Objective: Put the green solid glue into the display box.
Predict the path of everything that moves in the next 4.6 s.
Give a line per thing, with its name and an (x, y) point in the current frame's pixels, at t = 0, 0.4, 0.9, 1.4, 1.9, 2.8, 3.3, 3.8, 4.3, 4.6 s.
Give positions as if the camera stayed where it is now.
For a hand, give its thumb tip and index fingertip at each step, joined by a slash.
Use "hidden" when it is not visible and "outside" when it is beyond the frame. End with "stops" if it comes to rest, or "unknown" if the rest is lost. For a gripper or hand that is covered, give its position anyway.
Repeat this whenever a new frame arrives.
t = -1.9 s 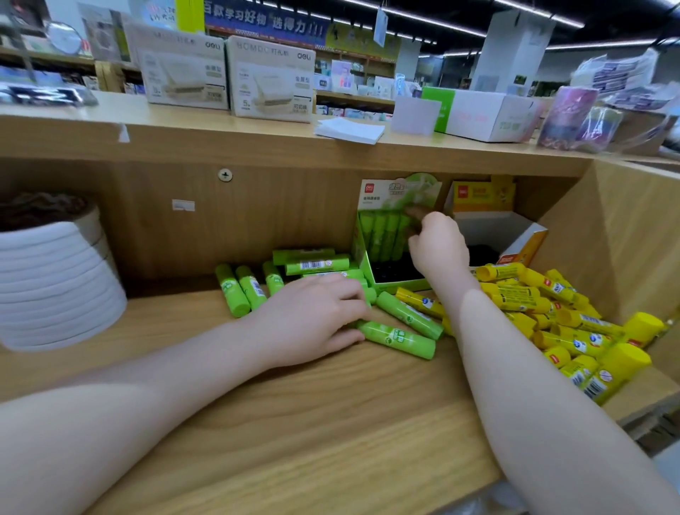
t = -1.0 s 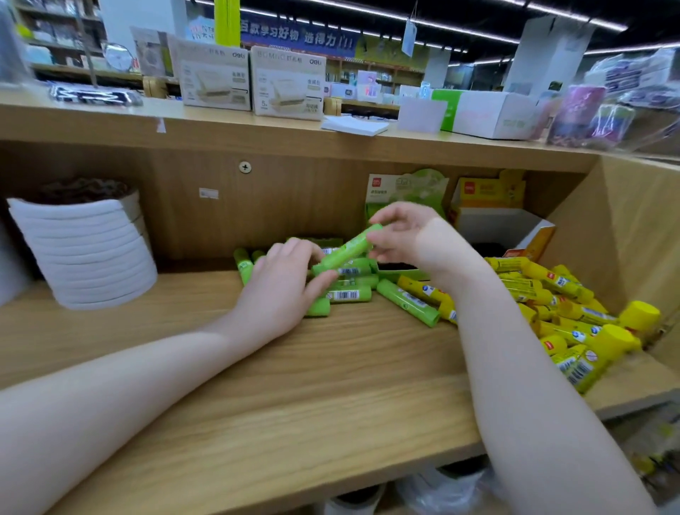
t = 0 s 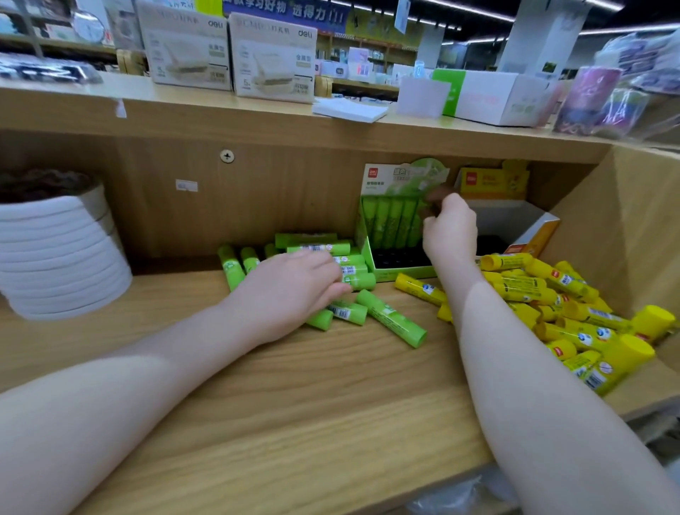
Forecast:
green glue stick: (317, 319) (317, 319) (295, 317) (366, 243) (453, 222) (432, 221) (433, 219) hidden hidden hidden
green glue stick: (344, 311) (344, 311) (344, 311) (344, 311) (347, 306) (348, 312) (347, 310) (345, 275) (342, 251) (348, 238)
left hand: (349, 281)/(334, 280) (354, 332)/(350, 295) (278, 318)/(288, 298) (346, 306)/(332, 240) (349, 311)/(344, 289) (339, 318)/(352, 292) (338, 318)/(345, 293) (323, 282)/(318, 266) (320, 274)/(322, 254) (321, 267)/(306, 225)
right hand: (437, 217)/(434, 212) (431, 204)/(432, 195) (358, 231)/(358, 244) (368, 236)/(376, 224) (467, 202)/(476, 190) (447, 228)/(441, 228) (452, 223)/(441, 219) (338, 239)/(338, 249) (349, 242)/(353, 230) (329, 252)/(316, 228)

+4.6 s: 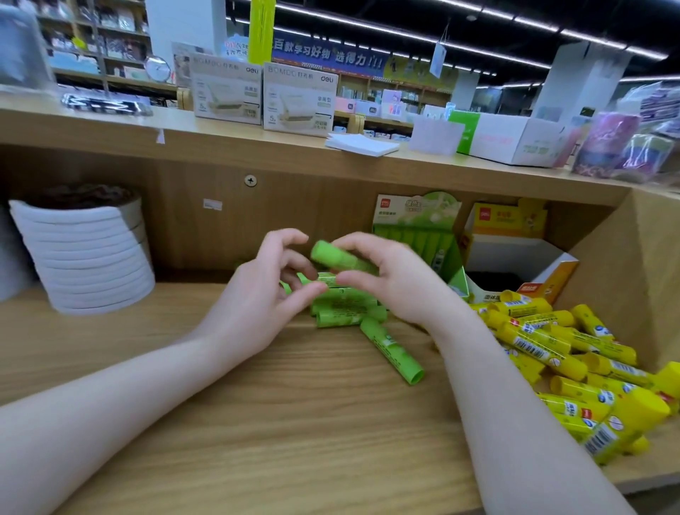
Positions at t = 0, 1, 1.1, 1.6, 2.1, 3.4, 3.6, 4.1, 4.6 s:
green glue stick: (344, 259) (386, 254) (384, 254) hidden hidden hidden hidden (383, 257) (383, 257)
green glue stick: (351, 316) (340, 318) (340, 318) (329, 278) (412, 245) hidden hidden (395, 261) (395, 261)
green glue stick: (392, 350) (392, 350) (392, 350) (392, 350) (392, 350) (330, 301) (382, 250) (411, 260) (409, 264)
green glue stick: hidden hidden hidden hidden (356, 326) (356, 326) (356, 326) (356, 326) (333, 325)
left hand: (324, 287)/(312, 246) (328, 332)/(328, 307) (329, 330)/(331, 305) (316, 285)/(311, 265) (358, 347)/(355, 301) (326, 318)/(293, 290) (326, 325)/(310, 294) (326, 351)/(321, 328) (325, 329)/(323, 305)
right hand: (334, 274)/(323, 250) (393, 241)/(389, 229) (396, 235)/(386, 225) (332, 284)/(323, 270) (413, 217)/(429, 227) (325, 306)/(308, 280) (370, 257)/(366, 239) (422, 248)/(423, 237) (422, 241)/(416, 238)

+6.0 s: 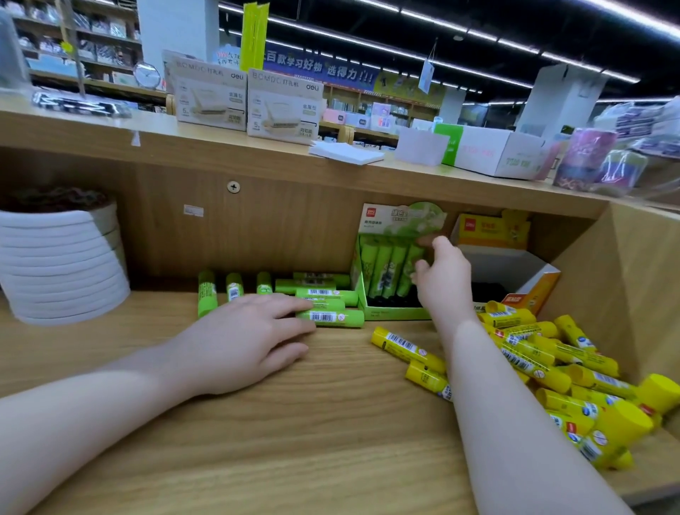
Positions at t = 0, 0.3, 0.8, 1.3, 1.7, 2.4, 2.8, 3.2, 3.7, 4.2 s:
green glue stick: (330, 317) (329, 323) (309, 297) (417, 224) (451, 259) (424, 269) (423, 268) (421, 270) (420, 272) hidden
left hand: (311, 342)/(328, 315) (308, 336)/(312, 324) (303, 307)/(290, 285) (299, 326)/(307, 301) (307, 335)/(319, 318) (302, 335)/(319, 321) (305, 334)/(321, 320) (303, 334)/(318, 322) (310, 329)/(328, 316) (295, 308)/(298, 283)
right hand: (423, 257)/(419, 243) (419, 250)/(417, 240) (310, 306)/(298, 289) (409, 222)/(403, 226) (450, 257)/(470, 243) (442, 254)/(436, 248) (440, 254)/(434, 245) (441, 255)/(436, 245) (445, 262)/(431, 246) (366, 253)/(355, 250)

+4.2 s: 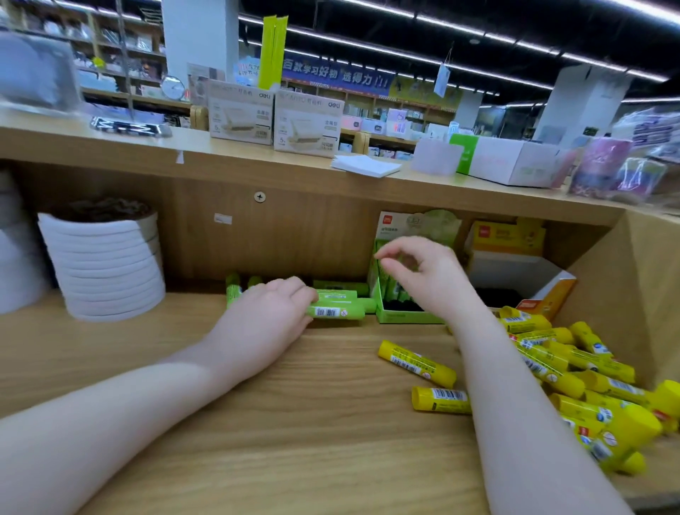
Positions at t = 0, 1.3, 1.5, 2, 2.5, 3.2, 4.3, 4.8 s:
green glue stick: (334, 311) (449, 278) (448, 276) hidden hidden hidden hidden hidden
green glue stick: (348, 305) (348, 305) (348, 305) (333, 312) (360, 270) (399, 276) hidden (383, 280)
green glue stick: hidden (352, 318) (352, 318) (324, 304) (320, 316) (327, 321) (330, 279) (402, 240)
left hand: (316, 310)/(319, 287) (362, 365)/(360, 340) (361, 356)/(366, 325) (315, 333)/(302, 313) (332, 320)/(327, 289) (322, 321)/(332, 298) (321, 293)/(316, 265) (343, 340)/(348, 303)
right hand: (383, 259)/(373, 256) (472, 265)/(464, 256) (471, 268)/(464, 250) (351, 280)/(347, 282) (353, 281)/(345, 264) (390, 270)/(402, 249) (322, 280)/(322, 260) (398, 240)/(402, 219)

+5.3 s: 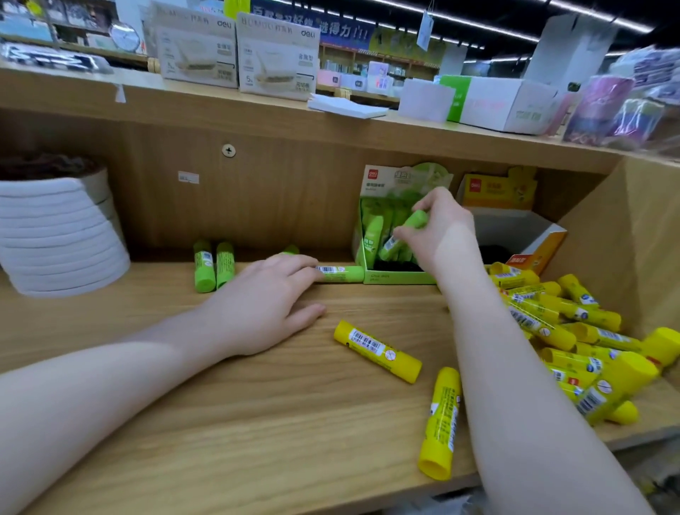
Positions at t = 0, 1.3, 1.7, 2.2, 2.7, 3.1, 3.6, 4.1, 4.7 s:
green glue stick: (403, 236) (385, 242) stops
green glue stick: (335, 274) (347, 298) (335, 287) (332, 285) (372, 241) (428, 227) (415, 245) (401, 245) (401, 244)
green glue stick: (271, 263) (271, 263) (271, 263) (271, 263) (287, 271) (339, 276) (337, 275) (335, 268) (332, 249)
green glue stick: (225, 265) (225, 265) (225, 265) (262, 266) (297, 267) (325, 267) (321, 278) (319, 265) (322, 233)
yellow glue stick: (377, 351) (362, 350) (415, 339) (406, 324) (393, 304) stops
yellow glue stick: (442, 422) (423, 389) (450, 329) (453, 323) stops
left hand: (329, 304)/(331, 268) (366, 342)/(346, 312) (415, 347)/(403, 293) (278, 285)/(268, 246) (293, 291)/(278, 274) (341, 299)/(352, 261) (341, 297)/(348, 256) (331, 283)/(295, 269) (323, 263)/(310, 244)
right hand: (396, 225)/(416, 209) (411, 390)/(413, 356) (463, 333)/(457, 307) (331, 276)/(328, 255) (370, 229)/(380, 212) (436, 197)/(444, 189) (415, 230)/(439, 218) (412, 216)/(409, 208) (348, 224)/(349, 224)

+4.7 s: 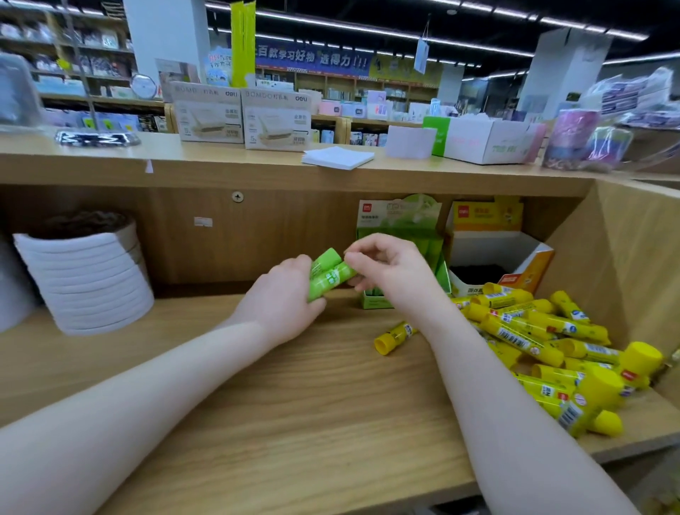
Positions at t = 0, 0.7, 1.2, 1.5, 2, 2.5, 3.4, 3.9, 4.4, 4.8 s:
green glue stick: (330, 279) (432, 247) (416, 282) (413, 270) (379, 265) (330, 294) (332, 269) (430, 262) (419, 260) (413, 265)
green glue stick: (322, 264) (321, 278) (317, 278) (317, 278) (310, 291) (306, 293) (299, 295) (298, 301) (314, 300) (310, 299)
green glue stick: hidden (315, 272) (309, 274) (309, 273) (298, 275) (296, 279) (293, 286) (299, 286) (317, 291) (314, 290)
left hand: (324, 291)/(311, 275) (324, 288)/(318, 274) (321, 288)/(318, 267) (320, 285)/(317, 264) (322, 291)/(321, 283) (322, 308)/(313, 301) (301, 310)/(290, 271) (272, 288)/(290, 271) (304, 307)/(316, 281) (303, 306)/(314, 281)
right hand: (344, 256)/(344, 256) (439, 220)/(436, 213) (422, 263)/(416, 262) (410, 261)/(426, 242) (367, 245)/(372, 223) (319, 300)/(312, 283) (328, 273)/(323, 263) (433, 226)/(423, 253) (426, 229)/(419, 243) (414, 245)/(419, 239)

